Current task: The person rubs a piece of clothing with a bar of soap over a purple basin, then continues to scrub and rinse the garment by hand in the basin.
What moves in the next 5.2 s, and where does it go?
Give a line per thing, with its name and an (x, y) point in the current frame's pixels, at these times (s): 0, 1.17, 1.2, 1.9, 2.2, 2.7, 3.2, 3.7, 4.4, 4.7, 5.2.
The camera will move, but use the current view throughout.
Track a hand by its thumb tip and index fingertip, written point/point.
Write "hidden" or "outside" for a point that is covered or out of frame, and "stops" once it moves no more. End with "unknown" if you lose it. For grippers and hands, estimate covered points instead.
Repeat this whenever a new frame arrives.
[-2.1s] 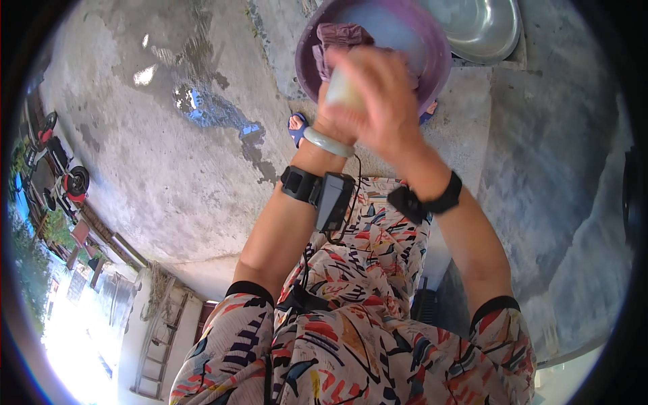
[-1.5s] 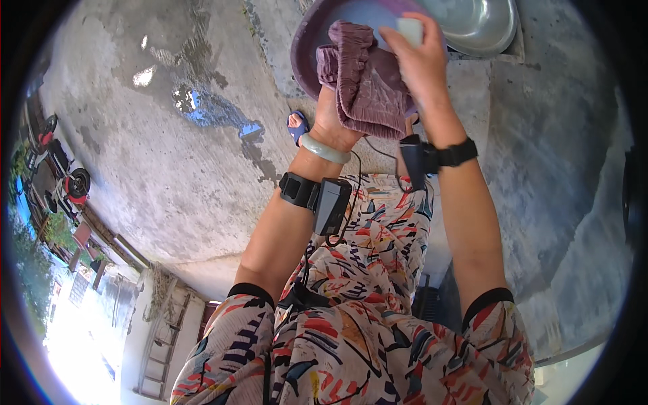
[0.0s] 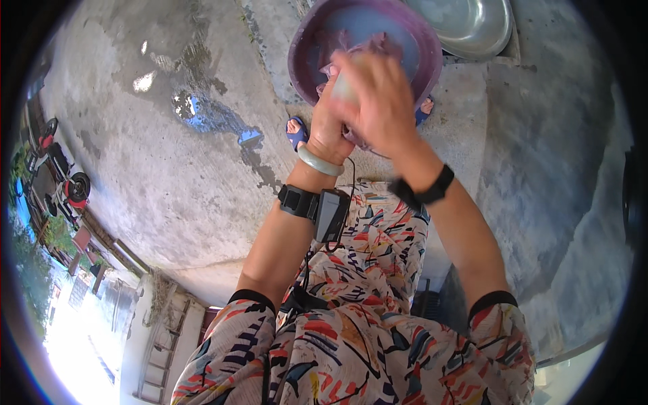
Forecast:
white bar of soap: (345, 87) (405, 49) (424, 49) (508, 53) (502, 48) (516, 56) stops
mauve garment with elastic waistband: (362, 49) (362, 92) (369, 89) (288, 99) (283, 105) (328, 91) (349, 86) (391, 79) (423, 69) (379, 62) (406, 73)
left hand: (330, 76)/(361, 70) (343, 78)/(366, 74) (338, 80)/(363, 76) (234, 110)/(260, 96) (231, 112)/(260, 96) (278, 58)/(332, 59) (298, 44)/(346, 47) (354, 63)/(361, 36) (345, 99)/(391, 61) (323, 51)/(356, 37) (400, 88)/(397, 39)
right hand: (331, 100)/(338, 61) (383, 53)/(410, 30) (405, 51)/(427, 37) (496, 46)/(516, 58) (494, 39)/(519, 56) (348, 120)/(322, 41) (376, 105)/(372, 56) (444, 78)/(443, 54) (474, 19)/(469, 15) (438, 48)/(448, 33) (438, 34)/(431, 27)

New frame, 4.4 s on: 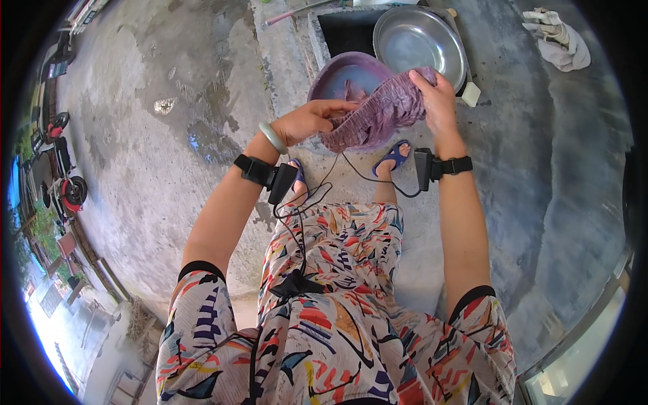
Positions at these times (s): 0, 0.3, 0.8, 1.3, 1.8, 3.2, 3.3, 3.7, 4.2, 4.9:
mauve garment with elastic waistband: (380, 111) (352, 108) (367, 114) (358, 114) hidden (359, 101) (349, 98) (344, 102) (354, 111) (363, 117)
left hand: (331, 130)/(359, 108) (320, 101)/(340, 93) (362, 122)/(363, 94) (343, 92)/(358, 99) (342, 94)/(354, 99) (343, 94)/(353, 97) (351, 96)/(360, 100) (346, 103)/(357, 105) (343, 96)/(354, 95) (347, 100)/(349, 102)
right hand: (416, 74)/(414, 71) (387, 97)/(394, 87) (386, 89)/(384, 84) (355, 93)/(367, 109) (346, 96)/(356, 106) (338, 101)/(348, 114) (351, 94)/(357, 106) (353, 93)/(363, 106) (369, 107)/(385, 99) (393, 110)/(394, 100)

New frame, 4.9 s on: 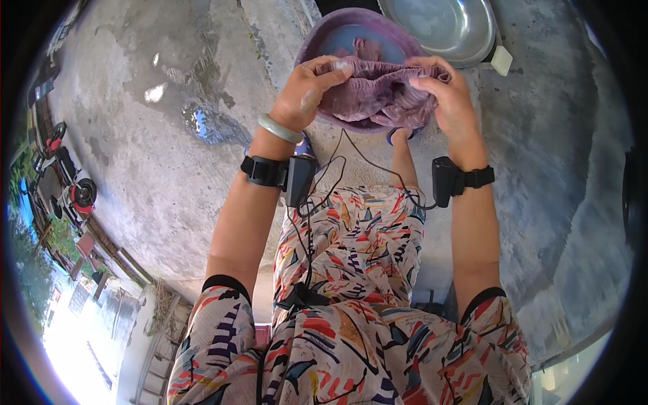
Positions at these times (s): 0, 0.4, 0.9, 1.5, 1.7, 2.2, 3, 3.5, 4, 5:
mauve garment with elastic waistband: (375, 91) (363, 72) (362, 71) (362, 67) (372, 93) (367, 90) (365, 67) (369, 94) (366, 85) (377, 99)
left hand: (351, 70)/(354, 71) (350, 57)/(369, 67) (337, 64)/(351, 65) (336, 63)/(350, 65) (353, 60)/(365, 63) (345, 72)/(354, 68) (355, 73)/(364, 71) (348, 68)/(364, 67) (365, 95)/(364, 92) (306, 88)/(324, 87)
right hand: (415, 81)/(415, 66) (368, 60)/(381, 65) (335, 75)/(351, 83) (325, 83)/(341, 92) (376, 52)/(382, 62) (396, 61)/(393, 62) (340, 77)/(356, 89) (377, 48)/(385, 57) (376, 88)/(389, 73) (448, 83)/(434, 73)

